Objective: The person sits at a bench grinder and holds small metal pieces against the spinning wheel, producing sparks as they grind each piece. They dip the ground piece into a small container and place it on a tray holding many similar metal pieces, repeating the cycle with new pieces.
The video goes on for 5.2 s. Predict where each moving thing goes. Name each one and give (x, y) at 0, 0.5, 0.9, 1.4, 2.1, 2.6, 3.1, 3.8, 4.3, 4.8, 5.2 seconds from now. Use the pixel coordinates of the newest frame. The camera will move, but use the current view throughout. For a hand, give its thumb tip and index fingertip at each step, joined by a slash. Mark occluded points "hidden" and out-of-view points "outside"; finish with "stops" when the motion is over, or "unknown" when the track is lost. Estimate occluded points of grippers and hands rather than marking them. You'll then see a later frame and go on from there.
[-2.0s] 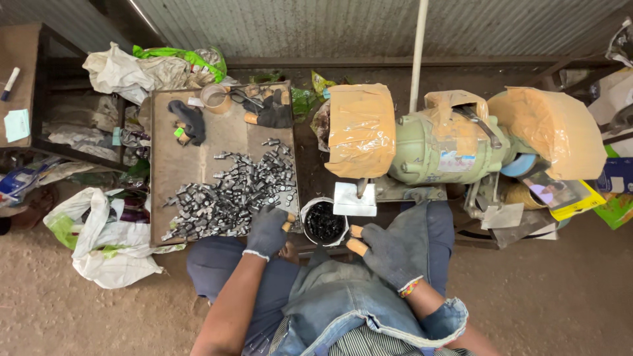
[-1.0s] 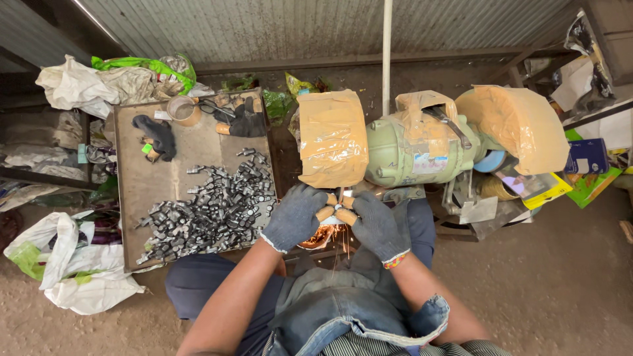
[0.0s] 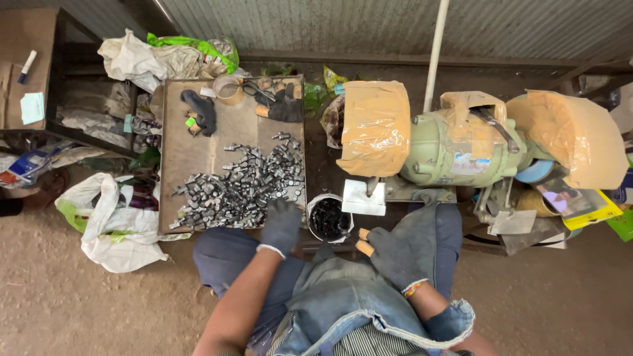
small metal piece: hidden (367, 232) (371, 198) (365, 196) (358, 239) hidden hidden hidden hidden hidden hidden
left hand: (297, 217)/(300, 208) (354, 247)/(366, 228) (365, 202)/(357, 187) (356, 201)/(354, 192) (348, 248)/(347, 236) (288, 219)/(289, 214) (360, 215)/(361, 193) (349, 201)/(353, 191) (353, 230)/(350, 220) (302, 194)/(303, 180) (354, 228)/(352, 211)
right hand: (359, 245)/(361, 234) (367, 228)/(362, 215) (373, 207)/(379, 196) (366, 204)/(370, 191) (364, 246)/(366, 231) (358, 244)/(362, 229) (376, 216)/(379, 202) (366, 204)/(369, 193) (365, 225)/(373, 210) (361, 247)/(368, 235) (361, 232)/(363, 209)

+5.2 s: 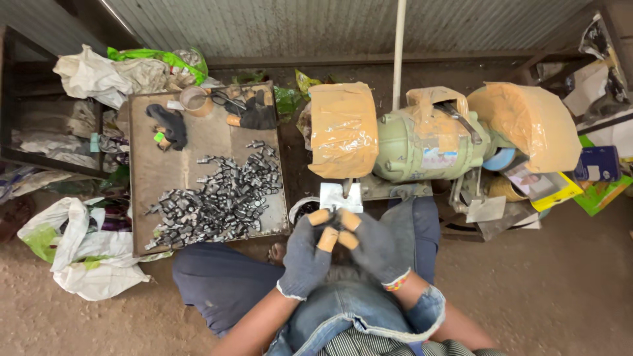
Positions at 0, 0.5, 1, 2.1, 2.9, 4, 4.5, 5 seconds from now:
small metal piece: (335, 219) (347, 199) (341, 197) hidden hidden hidden hidden hidden
small metal piece: hidden hidden hidden hidden (347, 198) (341, 215) hidden hidden
left hand: (332, 231)/(329, 214) (341, 204)/(337, 189) (331, 203)/(327, 193) (270, 210)/(272, 204) (338, 201)/(334, 189) (329, 226)/(326, 214) (270, 202)/(272, 195) (343, 254)/(344, 230)
right hand: (340, 234)/(340, 210) (348, 207)/(354, 194) (344, 205)/(347, 193) (341, 246)/(346, 234) (351, 206)/(356, 193) (342, 222)/(350, 208) (344, 249)/(348, 237) (342, 234)/(339, 213)

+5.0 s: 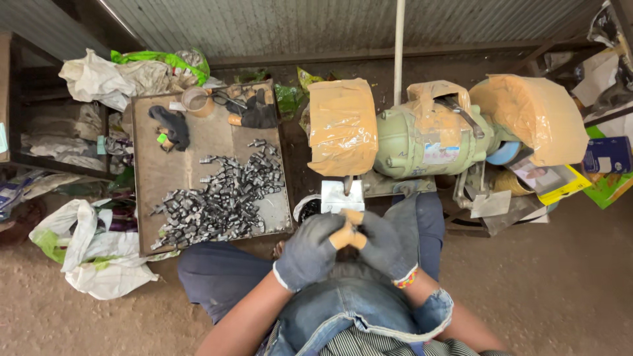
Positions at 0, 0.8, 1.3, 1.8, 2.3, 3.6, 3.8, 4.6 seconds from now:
small metal piece: (354, 227) (348, 197) (340, 195) hidden hidden hidden hidden hidden
small metal piece: hidden hidden hidden hidden hidden (335, 194) (346, 219) hidden
left hand: (344, 251)/(345, 228) (338, 203)/(335, 191) (331, 203)/(328, 193) (293, 214)/(288, 200) (290, 208)/(286, 199) (329, 202)/(325, 191) (334, 232)/(332, 219) (335, 240)/(334, 215)
right hand: (343, 231)/(340, 211) (350, 205)/(353, 190) (338, 203)/(347, 190) (344, 236)/(351, 223) (335, 246)/(341, 222) (339, 197)/(351, 189) (345, 227)/(354, 210) (343, 245)/(339, 225)

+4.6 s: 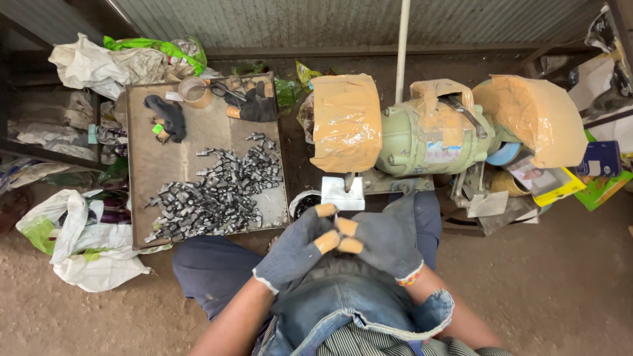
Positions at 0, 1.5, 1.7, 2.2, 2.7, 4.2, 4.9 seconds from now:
small metal piece: hidden hidden hidden (324, 221) (347, 198) hidden hidden
left hand: (335, 237)/(334, 212) (333, 237)/(332, 225) (274, 219)/(269, 200) (321, 223)/(317, 208) (341, 203)/(336, 183) (282, 228)/(285, 211) (330, 223)/(328, 207)
right hand: (343, 242)/(339, 221) (349, 233)/(353, 220) (346, 235)/(353, 224) (335, 241)/(341, 215) (348, 214)/(355, 196) (346, 233)/(351, 221) (339, 232)/(343, 212)

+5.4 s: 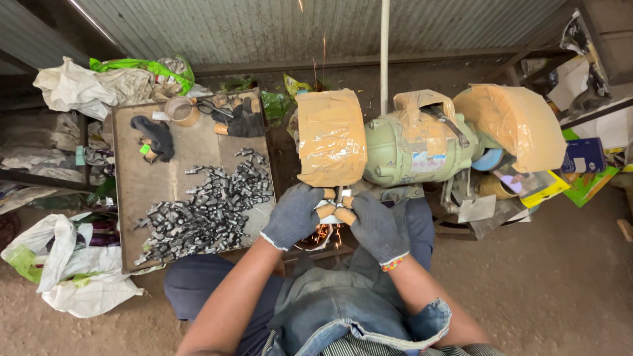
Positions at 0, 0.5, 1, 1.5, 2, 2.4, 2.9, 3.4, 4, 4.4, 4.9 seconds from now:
small metal piece: (337, 204) (330, 204) (330, 242) hidden hidden hidden hidden hidden hidden hidden hidden
small metal piece: hidden hidden hidden hidden (337, 212) (336, 207) (327, 204) hidden hidden hidden hidden
left hand: (331, 209)/(328, 196) (321, 213)/(317, 204) (316, 268)/(315, 245) (255, 224)/(252, 212) (328, 216)/(321, 195) (326, 212)/(324, 202) (318, 211)/(317, 201) (265, 236)/(255, 226) (243, 234)/(220, 223) (246, 229)/(231, 222) (259, 221)/(246, 211)
right hand: (337, 213)/(341, 201) (333, 209)/(340, 197) (339, 249)/(339, 232) (334, 255)/(338, 239) (342, 222)/(345, 209) (338, 214)/(339, 198) (328, 211)/(340, 197) (337, 250)/(342, 238) (334, 254)/(339, 243) (325, 257)/(330, 245) (330, 259)/(334, 245)

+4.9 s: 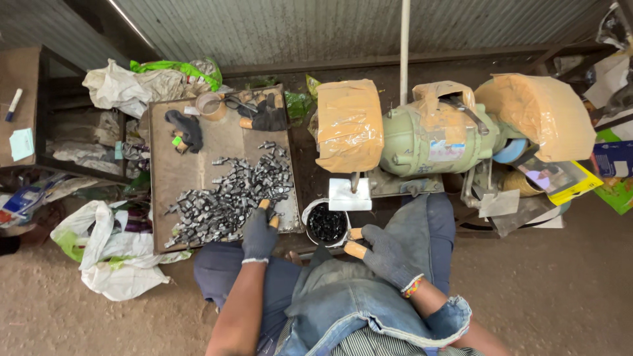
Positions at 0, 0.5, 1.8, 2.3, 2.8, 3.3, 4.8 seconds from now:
small metal piece: hidden (357, 203) (352, 231) hidden hidden hidden hidden
left hand: (280, 210)/(268, 200) (350, 214)/(341, 192) (339, 249)/(337, 226) (294, 205)/(290, 191) (349, 197)/(340, 180) (345, 201)/(344, 193) (349, 215)/(339, 193)
right hand: (347, 247)/(351, 235) (361, 214)/(367, 202) (356, 236)/(360, 225) (344, 249)/(350, 231) (363, 205)/(366, 192) (355, 203)/(358, 189) (353, 224)/(367, 215)

